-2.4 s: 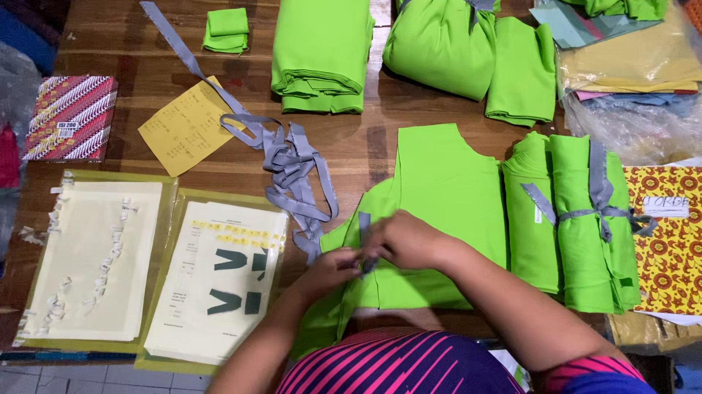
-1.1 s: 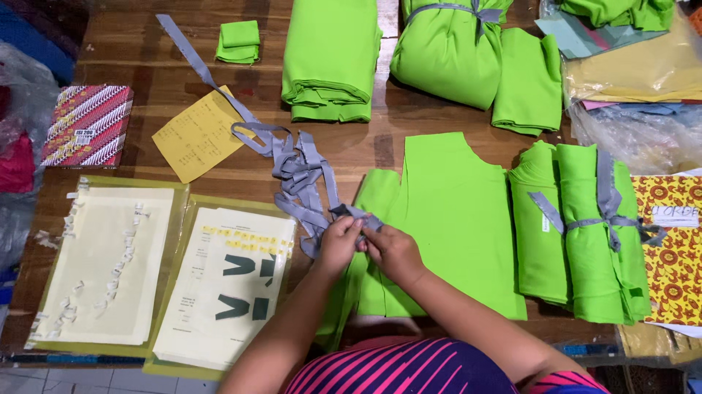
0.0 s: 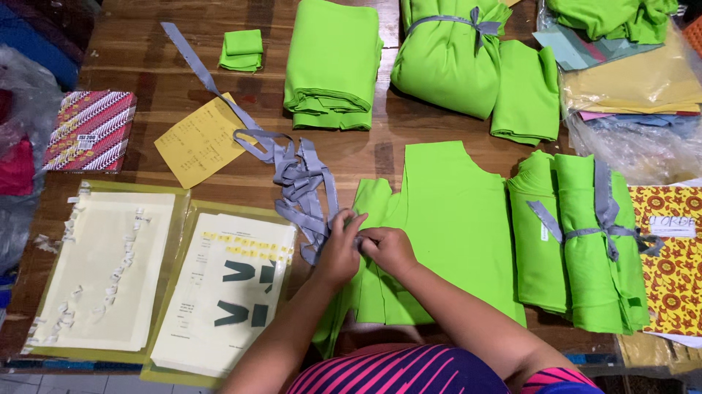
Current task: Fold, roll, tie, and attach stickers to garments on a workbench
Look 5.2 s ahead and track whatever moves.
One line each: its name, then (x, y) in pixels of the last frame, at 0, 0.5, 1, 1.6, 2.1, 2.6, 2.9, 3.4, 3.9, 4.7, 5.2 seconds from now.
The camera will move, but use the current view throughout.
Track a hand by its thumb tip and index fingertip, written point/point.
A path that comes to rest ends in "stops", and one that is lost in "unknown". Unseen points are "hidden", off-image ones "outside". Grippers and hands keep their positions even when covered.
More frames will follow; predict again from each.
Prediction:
rolled green fabric bundle: (358, 260) (364, 261) (363, 258) (365, 249) (408, 217) (495, 223) (490, 207) (499, 25) (455, 22) stops
short gray fabric tie: (360, 239) (363, 245) (362, 244) (370, 239) (402, 196) (489, 208) (481, 185) (488, 1) outside (434, 5) (434, 5)
stack of cut green garment panels: (444, 232) (444, 232) (444, 232) (444, 232) (444, 232) (444, 232) (444, 232) (444, 232) (444, 232) (427, 230) (416, 226)
left hand: (351, 245)/(365, 215) (364, 251)/(366, 235) (350, 252)/(347, 251) (375, 294)/(353, 247) (395, 251)/(403, 239) (389, 299)/(389, 257) (368, 301)/(373, 260) (365, 290)/(364, 265) (364, 282)/(365, 268) (363, 296)/(366, 261) (346, 257)/(346, 233)
right hand: (363, 240)/(356, 235) (367, 238)/(368, 243) (368, 239)/(367, 237) (390, 231)/(389, 228) (410, 270)/(426, 239) (496, 273)/(517, 238) (489, 247)/(515, 215) (494, 69)/(524, 32) (431, 98)/(456, 55) (440, 208)/(454, 183) (423, 269)/(426, 241)

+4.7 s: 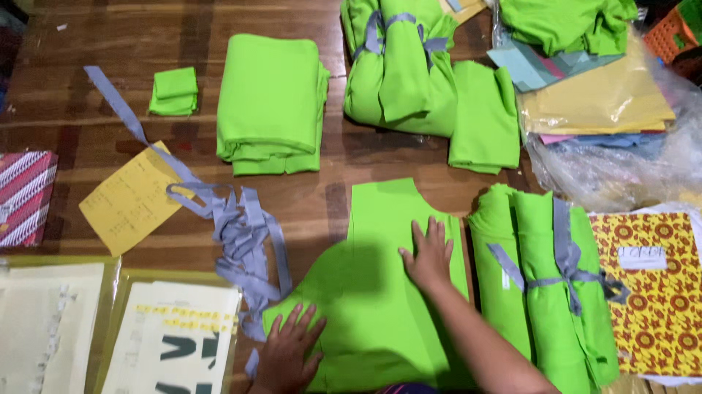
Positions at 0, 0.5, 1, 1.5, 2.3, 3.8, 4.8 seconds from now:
stack of cut green garment panels: (378, 290) (370, 282) (368, 277) (389, 256) (393, 261) stops
tangle of gray fabric strips: (239, 230) (239, 230) (239, 230) (239, 230) (254, 206) (190, 105) (189, 114)
yellow handwritten note: (134, 198) (134, 198) (134, 198) (134, 198) (134, 198) (134, 198) (193, 201)
left hand: (323, 354)/(325, 315) (305, 309)/(303, 282) (287, 379)/(287, 353) (235, 377)/(217, 348) (233, 199)/(237, 193) (195, 120)/(180, 105) (239, 249)/(232, 235)
right hand: (402, 249)/(414, 220) (386, 317)/(388, 286) (446, 307)/(461, 283) (459, 304)/(469, 304) (343, 308)/(345, 285) (347, 309)/(349, 286) (342, 306)/(345, 283)

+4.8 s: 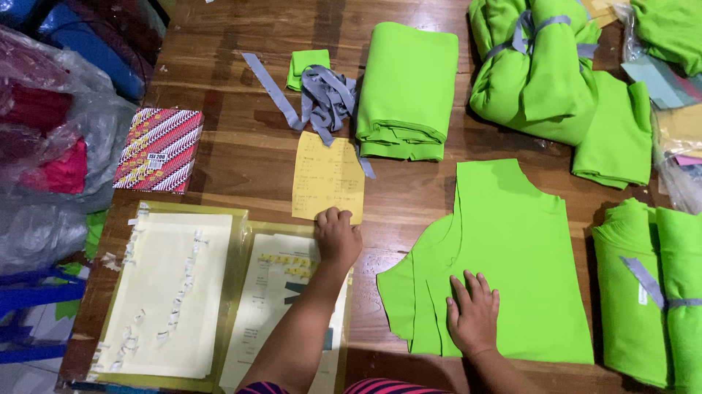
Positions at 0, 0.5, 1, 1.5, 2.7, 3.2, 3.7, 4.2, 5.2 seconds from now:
stack of cut green garment panels: (499, 268) (499, 268) (499, 268) (499, 268) (495, 269) (484, 279) (471, 288) (465, 290) (471, 291)
yellow handwritten note: (329, 178) (323, 194) stops
left hand: (355, 230)/(350, 216) (334, 244)/(337, 233) (332, 248)/(335, 238) (334, 254)/(334, 236) (336, 258)/(333, 236) stops
right hand: (450, 302)/(453, 280) (355, 251)/(352, 224) (359, 256)/(355, 230) (359, 259)/(352, 234) (478, 304)/(491, 279) (464, 316)/(481, 291) (503, 309)/(517, 291) (526, 316)/(545, 298) (541, 327)/(545, 306)

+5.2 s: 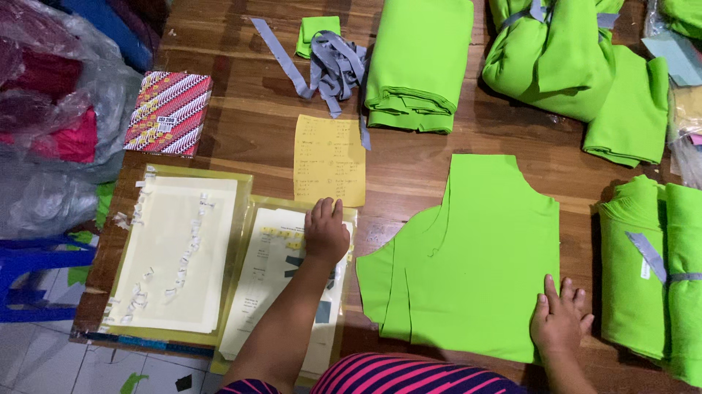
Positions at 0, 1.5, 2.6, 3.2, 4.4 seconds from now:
right hand: (542, 297)/(547, 277) (568, 314)/(570, 293) stops

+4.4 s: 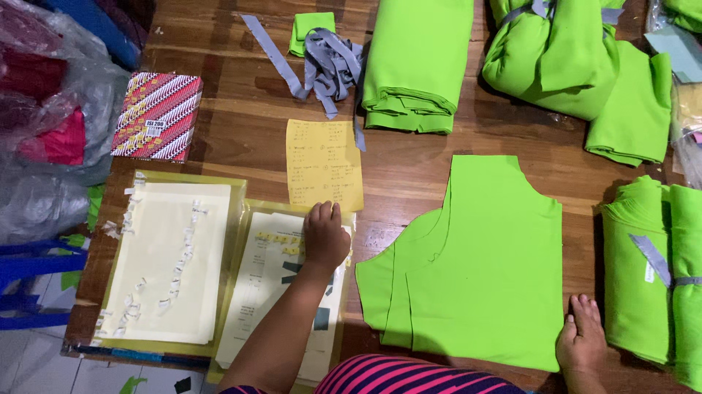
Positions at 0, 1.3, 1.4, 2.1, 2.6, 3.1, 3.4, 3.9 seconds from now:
left hand: (341, 230)/(336, 205) (340, 229)/(337, 205) (340, 229)/(337, 205) (342, 231)/(337, 204) (341, 227)/(337, 201) (407, 266)/(400, 240) (415, 267)/(400, 241) (441, 271)/(434, 263)
right hand: (573, 319)/(576, 297) (574, 320)/(577, 296) (574, 320)/(577, 296) (574, 318)/(577, 295) (573, 318)/(577, 295) (549, 268)/(561, 261) (547, 258)/(555, 252) (537, 259)/(547, 247)

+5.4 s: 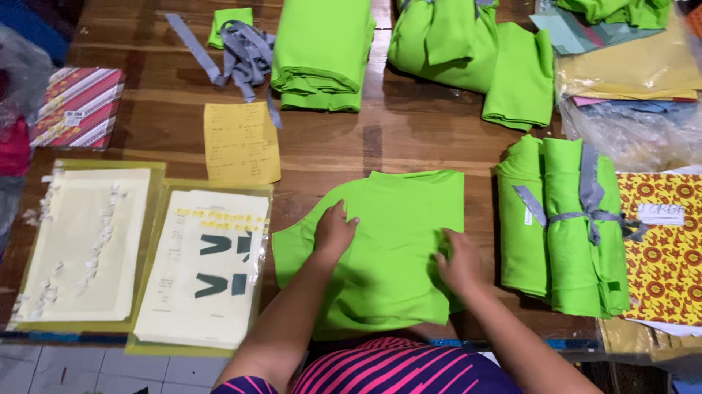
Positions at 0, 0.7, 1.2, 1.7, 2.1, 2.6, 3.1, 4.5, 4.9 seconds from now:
stack of cut green garment panels: (384, 252) (380, 257) (383, 258) (388, 254) (405, 247) (410, 232) (390, 198) stops
left hand: (355, 222)/(343, 206) (367, 188)/(366, 187) (374, 189)/(372, 183) (329, 209)/(319, 202) (333, 243)/(332, 216) (147, 285)/(119, 275) (138, 290)/(117, 279) (134, 293)/(113, 281) (140, 291)/(124, 279)
right hand: (439, 257)/(442, 232) (428, 203)/(432, 200) (432, 238)/(441, 229) (418, 232)/(419, 222) (422, 221)/(415, 212) (323, 219)/(316, 202) (146, 243)/(129, 236) (61, 217)/(62, 223) (70, 215)/(58, 219)

